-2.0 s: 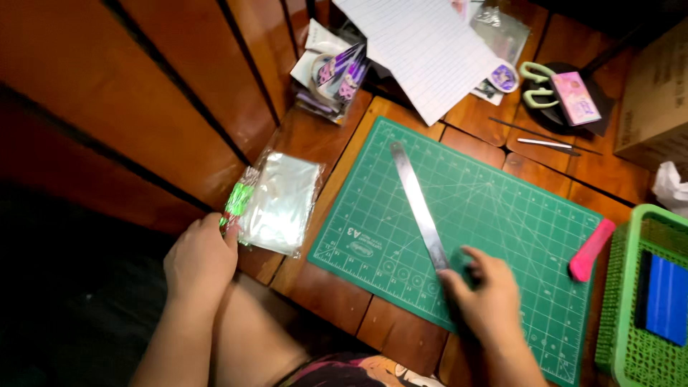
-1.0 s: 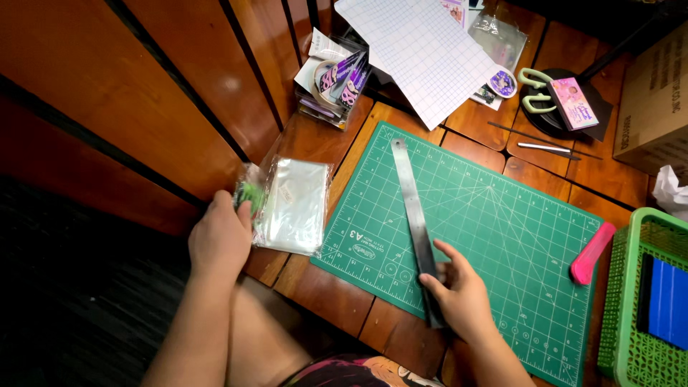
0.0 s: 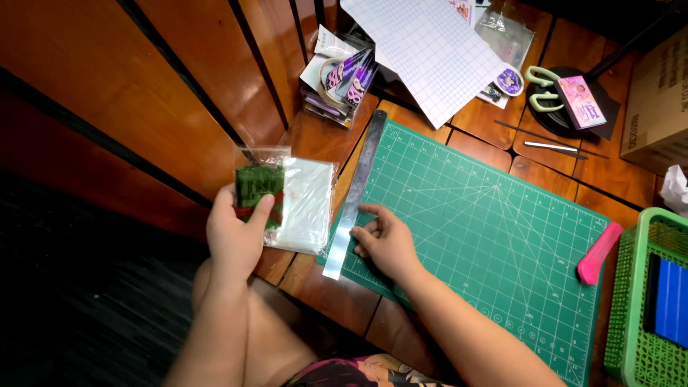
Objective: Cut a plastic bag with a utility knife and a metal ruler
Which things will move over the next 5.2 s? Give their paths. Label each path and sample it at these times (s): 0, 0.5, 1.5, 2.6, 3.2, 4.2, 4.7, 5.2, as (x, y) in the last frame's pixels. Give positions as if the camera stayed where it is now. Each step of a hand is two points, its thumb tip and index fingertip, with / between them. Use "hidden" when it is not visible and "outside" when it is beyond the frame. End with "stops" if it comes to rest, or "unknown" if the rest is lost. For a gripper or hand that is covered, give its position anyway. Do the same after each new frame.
stack of clear plastic bags: (302, 205) (300, 202) (469, 250) (506, 246) (485, 239) (503, 232) (493, 225) (489, 213)
clear wrapper with white label: (302, 205) (300, 202) (468, 250) (503, 247) (486, 241) (499, 232) (494, 227) (485, 215)
left hand: (272, 196)/(249, 186) (260, 197)/(249, 192) (424, 215)/(423, 193) (446, 212)/(436, 172) (416, 199)/(407, 180) (448, 234)/(440, 204) (425, 205)/(413, 172) (409, 190)/(394, 166)
right hand: (355, 231)/(360, 208) (315, 205)/(329, 192) (481, 223)/(477, 214) (507, 232)/(504, 229) (542, 243)/(542, 244) (490, 220)/(509, 230) (499, 244)/(507, 234) (523, 232)/(506, 218)

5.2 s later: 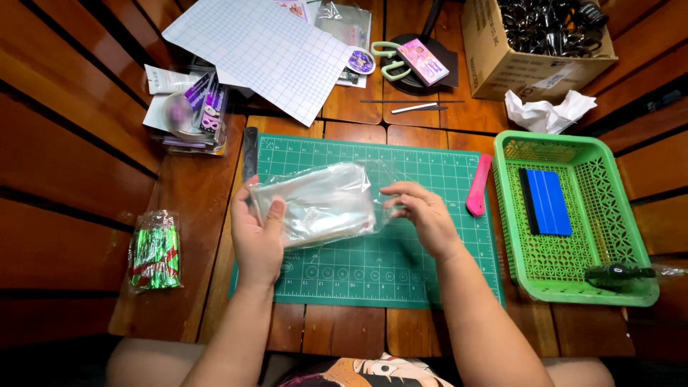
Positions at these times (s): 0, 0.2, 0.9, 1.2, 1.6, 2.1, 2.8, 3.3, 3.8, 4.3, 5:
stack of clear plastic bags: (315, 205) (322, 209) (344, 223) (366, 216) (502, 147) (350, 217) (373, 204) (383, 202) (363, 221) (363, 224) (354, 224)
clear wrapper with white label: (323, 205) (331, 208) (348, 219) (338, 217) (325, 211) (319, 230) stops
single clear plastic bag: hidden hidden hidden hidden hidden hidden hidden hidden hidden (350, 209) (318, 156)
left hand: (276, 201)/(256, 182) (284, 202)/(267, 182) (286, 202)/(300, 192) (269, 202)/(285, 199) (280, 213)/(273, 200) (301, 212)/(293, 189) (320, 177)/(328, 170) (338, 169)/(340, 160) (336, 227)/(347, 221) (339, 224)/(334, 218) (303, 153)/(301, 154)
right hand: (401, 197)/(384, 190) (389, 197)/(382, 207) (375, 223)/(372, 220) (396, 209)/(405, 218) (515, 170)/(539, 204) (376, 248)/(365, 237) (395, 219)/(394, 212) (399, 211)/(398, 203) (376, 250)/(374, 232) (370, 253)/(379, 216) (366, 258)/(365, 229)

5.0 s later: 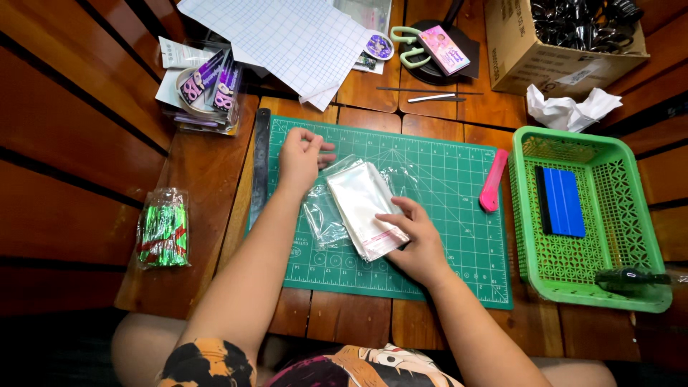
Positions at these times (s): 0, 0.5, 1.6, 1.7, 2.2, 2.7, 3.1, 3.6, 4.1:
stack of clear plastic bags: (367, 211) (366, 210) (366, 209) (366, 209) (366, 201) (380, 189) (426, 163) (208, 169) (202, 190)
single clear plastic bag: (332, 140) (332, 140) (336, 141) (336, 142) (333, 154) stops
left hand: (318, 136)/(315, 136) (324, 130)/(319, 119) (324, 126)/(315, 116) (315, 127)/(299, 111) (348, 184)/(337, 163) (344, 185)/(328, 163) (352, 209)/(337, 174) (358, 211)/(348, 182) (352, 209)/(345, 182)
right hand: (377, 246)/(377, 216) (381, 243)/(376, 218) (381, 241)/(376, 219) (385, 240)/(377, 218) (387, 234)/(377, 218) (408, 214)/(404, 205) (451, 182)/(446, 179) (229, 182)/(216, 172) (213, 252)/(200, 204)

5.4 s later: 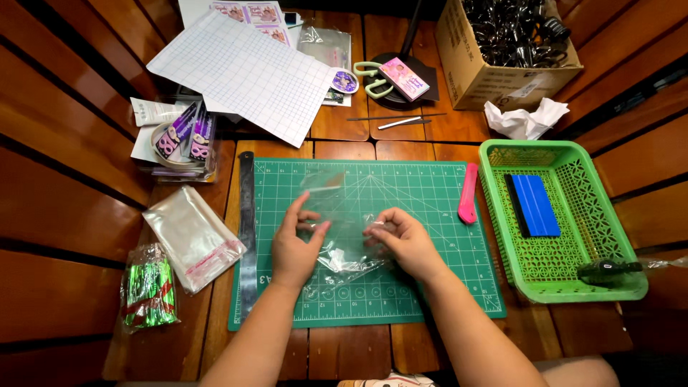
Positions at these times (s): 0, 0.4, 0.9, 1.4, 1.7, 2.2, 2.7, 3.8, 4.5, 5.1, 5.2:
clear wrapper with white label: (349, 256) (352, 248) (415, 201) (285, 149) (123, 160) (68, 133) (82, 68) (159, 117) (163, 112) stops
single clear plastic bag: (335, 210) (324, 201) (340, 231) (343, 223) (346, 260) hidden hidden (328, 268) (350, 252) stops
left hand: (329, 226)/(307, 194) (323, 225)/(313, 196) (329, 237)/(331, 207) (339, 242)/(346, 222) (338, 244)/(342, 228) (329, 245)/(322, 251) (338, 239)/(344, 232) (341, 234)/(331, 236) (338, 243)/(343, 219) (337, 235)/(343, 212) (335, 236)/(342, 210)
right hand: (371, 231)/(376, 225) (377, 230)/(386, 216) (456, 197)/(474, 186) (330, 131)/(340, 106) (185, 126)/(169, 94) (103, 105)/(63, 85) (150, 35)/(111, 13) (176, 138)/(194, 93) unknown

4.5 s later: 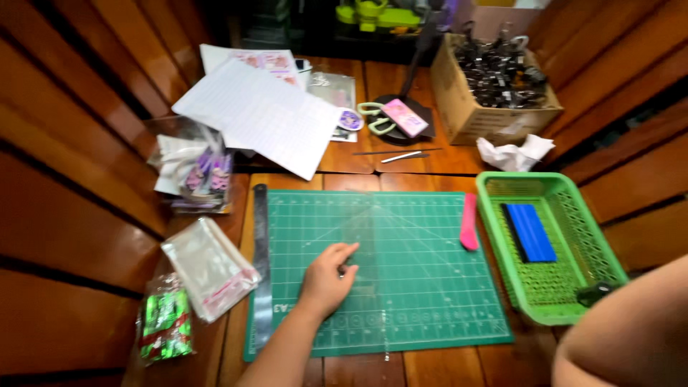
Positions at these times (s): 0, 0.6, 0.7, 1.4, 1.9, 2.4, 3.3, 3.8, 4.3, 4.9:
single clear plastic bag: (365, 279) (364, 275) (365, 275) (410, 277) (385, 255) stops
left hand: (354, 270)/(358, 247) (354, 263)/(359, 240) (352, 263)/(357, 238) (392, 311)/(393, 241) (335, 260)/(318, 229) (366, 273)/(351, 250) (361, 273)/(346, 247) (363, 272)/(345, 247) (361, 272)/(343, 248) (360, 273)/(340, 248)

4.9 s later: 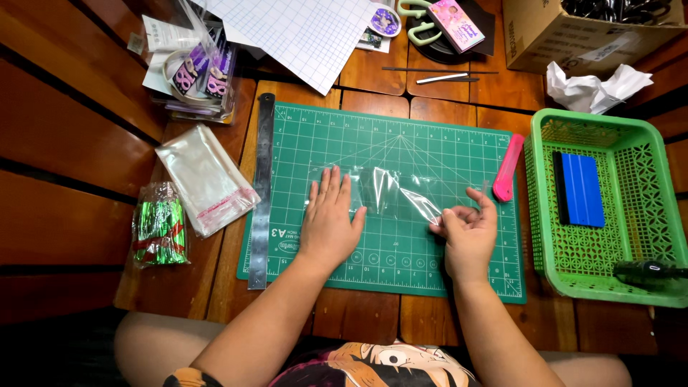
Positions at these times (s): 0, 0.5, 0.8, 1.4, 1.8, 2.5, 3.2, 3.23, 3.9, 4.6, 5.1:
left hand: (365, 210)/(347, 179) (364, 212)/(345, 177) (363, 212)/(345, 179) (361, 210)/(344, 178) (360, 210)/(344, 177) (359, 210)/(345, 177) (362, 211)/(364, 187) stops
right hand: (447, 212)/(473, 191) (455, 210)/(481, 188) (472, 208)/(498, 187) (466, 212)/(490, 186) (468, 213)/(491, 188) (468, 214)/(492, 189) (474, 212)/(505, 190) (476, 210)/(508, 190) (386, 208)/(399, 176) (432, 211)/(443, 178) (431, 211)/(442, 177)

